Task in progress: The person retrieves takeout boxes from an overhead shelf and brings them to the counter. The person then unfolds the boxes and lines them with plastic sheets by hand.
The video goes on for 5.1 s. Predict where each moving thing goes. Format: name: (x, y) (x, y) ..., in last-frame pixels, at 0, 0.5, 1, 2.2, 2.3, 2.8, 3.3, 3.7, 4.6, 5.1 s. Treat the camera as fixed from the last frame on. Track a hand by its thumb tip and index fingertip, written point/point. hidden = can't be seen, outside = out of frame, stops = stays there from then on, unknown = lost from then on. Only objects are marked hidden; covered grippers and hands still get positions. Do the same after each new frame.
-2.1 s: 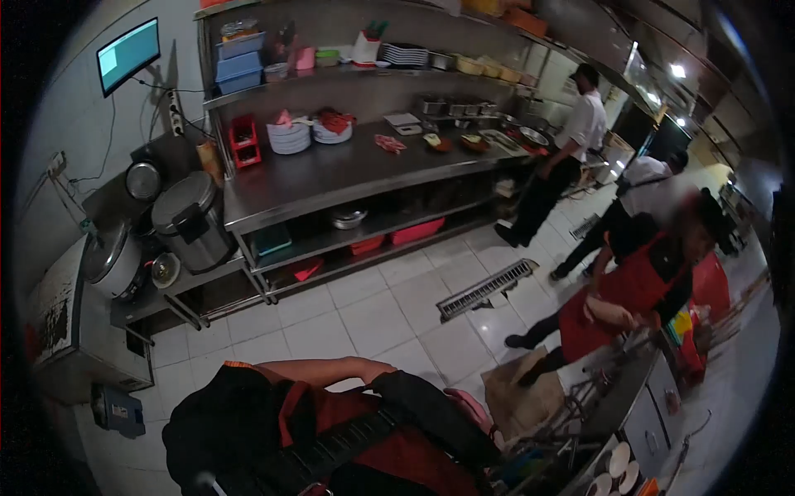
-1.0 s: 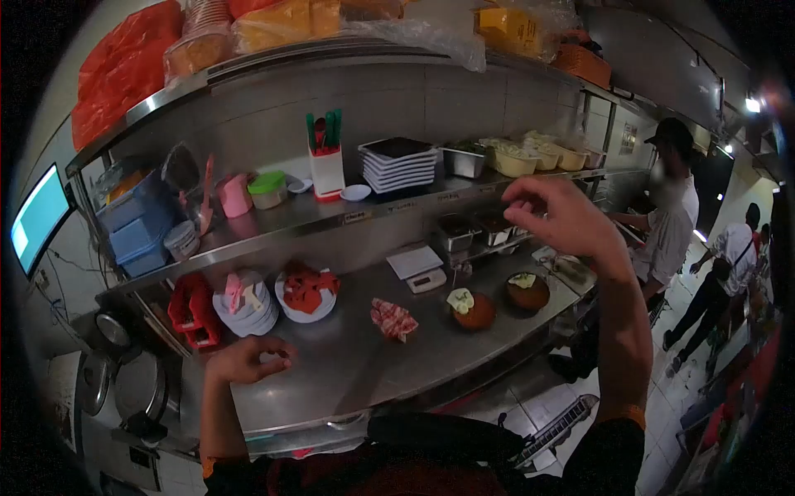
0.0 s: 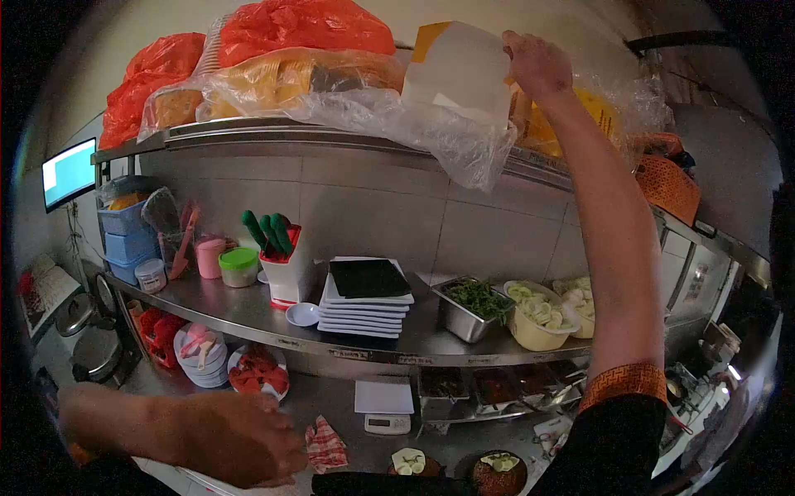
yellow takeout box stack: (578, 122) (578, 122) (594, 131) (567, 121) (569, 121) (572, 122) (573, 121) (576, 123) (328, 17) hidden
white and yellow box stack: (456, 81) (440, 85) (454, 83) stops
left hand: (282, 472)/(278, 451) (398, 487)/(394, 463) (594, 174)/(587, 159) (563, 97)/(562, 79) (568, 104)/(570, 84) (581, 107)/(584, 82) (584, 109)/(585, 84) (609, 100)/(600, 87) unknown
right hand: (516, 47)/(510, 40) (528, 92)/(531, 70) (597, 138)/(614, 124) (606, 132)/(619, 121) (608, 133)/(619, 119) (611, 146)/(622, 127) (618, 138)/(626, 123) (643, 131)/(620, 117) unknown

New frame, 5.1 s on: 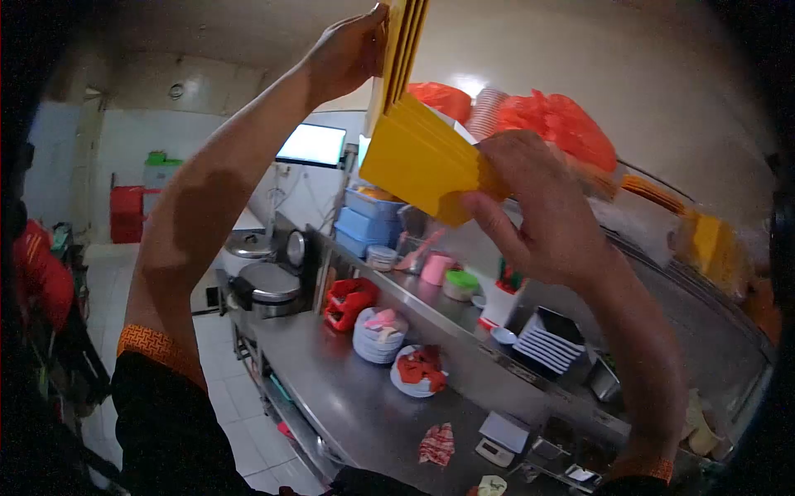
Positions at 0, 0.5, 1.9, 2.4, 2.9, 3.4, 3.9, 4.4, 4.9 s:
yellow takeout box stack: (420, 136) (144, 330) (53, 311) (36, 329) hidden (41, 327) (31, 287) stops
left hand: (381, 14)/(400, 20) (102, 296)/(114, 288) (60, 327)/(53, 327) unknown
right hand: (472, 199)/(475, 156) (191, 326)/(189, 330) (66, 341)/(64, 342) (40, 299)/(36, 305) (47, 318)/(42, 323) (55, 315)/(53, 320) (36, 269)/(33, 266) (36, 256)/(34, 255) (38, 261)/(37, 262)

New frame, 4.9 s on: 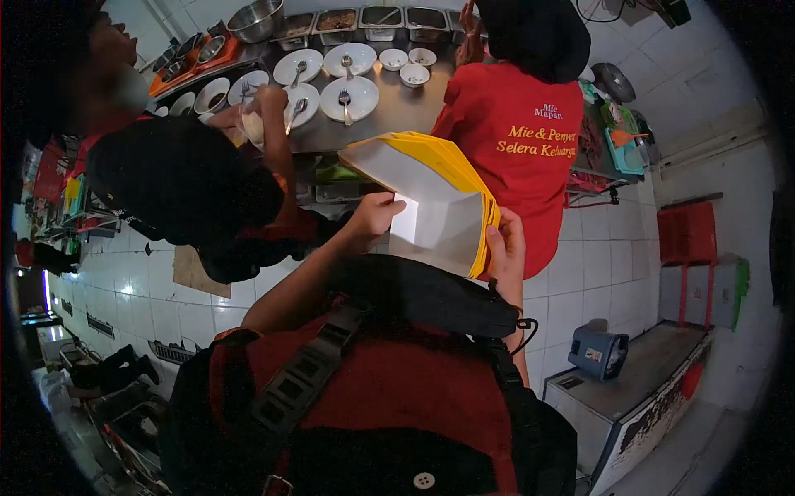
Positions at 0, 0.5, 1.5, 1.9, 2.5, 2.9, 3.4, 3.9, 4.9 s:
yellow takeout box stack: (429, 202) (384, 210) (372, 206) (381, 217) (375, 226) (338, 212) (292, 136) (226, 119) (274, 70)
yellow takeout box: hidden hidden hidden hidden hidden hidden (391, 112) (372, 109) (411, 107)
left hand: (404, 200)/(415, 198) (351, 210)/(352, 219) (346, 213)/(339, 216) (360, 222)/(352, 210) (352, 233)/(351, 226) (319, 217)/(317, 213) (273, 128)/(273, 121) (235, 103)/(233, 98) (264, 63)/(264, 54)
right hand: (489, 222)/(491, 207) (448, 227)/(451, 213) (449, 236)/(448, 227) (448, 235)/(450, 223) (434, 228)/(435, 214) (396, 199)/(393, 182) (392, 126)/(394, 120) (403, 94)/(400, 98) (424, 122)/(426, 116)

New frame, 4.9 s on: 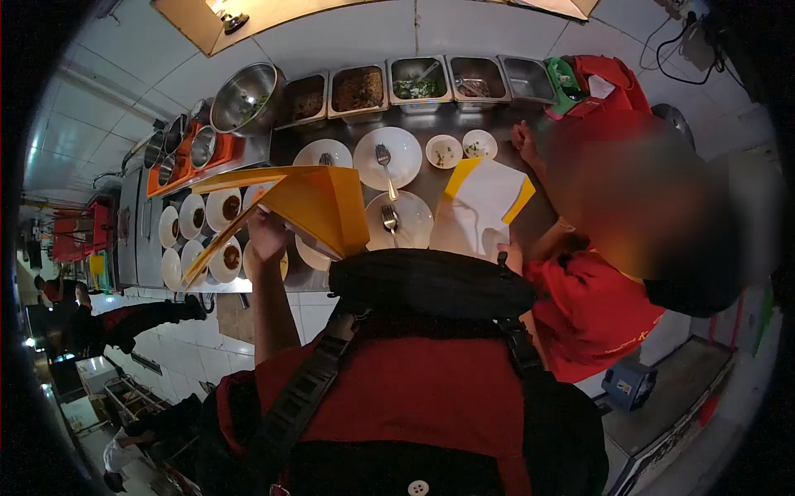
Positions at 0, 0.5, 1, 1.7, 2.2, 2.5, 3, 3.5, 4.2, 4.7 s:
yellow takeout box stack: (304, 211) (347, 155) (493, 151) (535, 101) (449, 88) (376, 129) (415, 160) (474, 163) (539, 158) (520, 156)
yellow takeout box: (478, 211) (521, 169) (589, 119) (591, 125) (594, 117) stops
yellow takeout box: hidden hidden hidden (542, 164) (540, 151) (533, 146) (517, 173) (519, 113) (519, 94) (519, 94)
left hand: (287, 202)/(283, 186) (332, 142)/(327, 139) (470, 141)/(462, 137) (520, 102)/(509, 105) (454, 92)/(457, 98) (380, 119)/(386, 121) (414, 130)/(418, 132) (468, 149)/(465, 158) (517, 144)/(509, 144) (494, 158)/(486, 156)
right hand: (498, 242)/(497, 227) (563, 175)/(558, 161) (603, 145)/(607, 138) (606, 131)/(609, 131) (529, 191)/(533, 169) (525, 191)/(520, 186) (524, 204)/(523, 202) (536, 149)/(533, 144) (579, 200)/(569, 191) (581, 185)/(578, 173)

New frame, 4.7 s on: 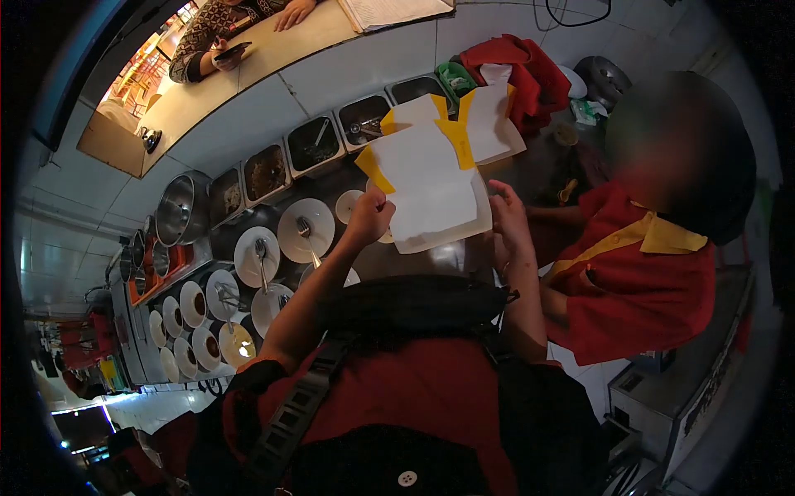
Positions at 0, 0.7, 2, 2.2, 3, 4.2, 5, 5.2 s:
yellow takeout box stack: (425, 186) (420, 202) (442, 183) (445, 193) stops
yellow takeout box: hidden (490, 151) (501, 156) (498, 154) (496, 166) stops
left hand: (389, 203)/(381, 204) (399, 217)/(393, 227) (430, 224)/(419, 216) (403, 245)/(405, 246) (322, 373)/(333, 373) (333, 416)/(332, 417) (334, 396)/(331, 393) (332, 390)/(330, 386)
right hand: (492, 194)/(489, 181) (500, 189)/(500, 178) (517, 171)/(545, 169) (505, 177)/(539, 171) (486, 177)/(525, 179) (398, 404)/(398, 386) (471, 149)/(476, 149) (486, 78)/(494, 81)

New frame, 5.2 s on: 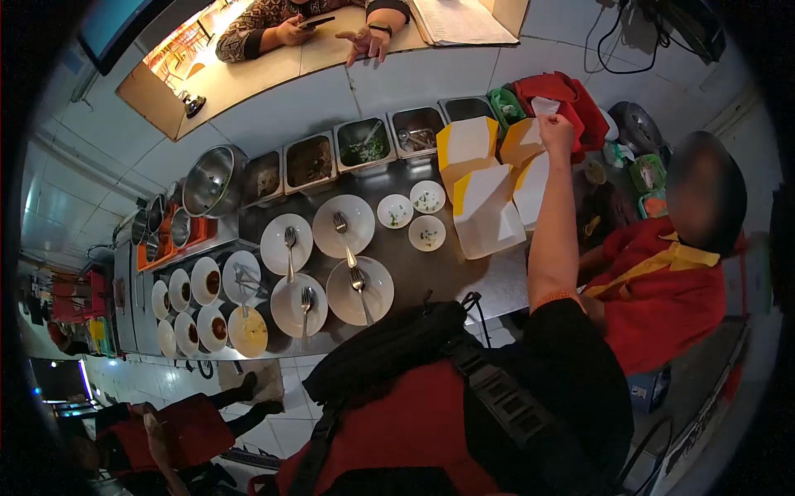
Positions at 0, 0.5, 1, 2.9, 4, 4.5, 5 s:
translucent plastic sheet: (545, 108) (541, 101) (546, 108) (560, 99) (496, 260) (438, 298) (449, 341)
left hand: (336, 390)/(334, 386) (337, 383)/(334, 380) (335, 383)/(332, 380) (288, 377)/(283, 377) (504, 255)/(501, 220) (436, 183)/(452, 200) (478, 215)/(479, 229)
right hand: (540, 111)/(546, 115) (535, 93)/(546, 100) (544, 106)/(547, 106) (586, 84)/(588, 85) (491, 287)/(500, 266) (443, 338)/(439, 324) (398, 329)/(409, 324)

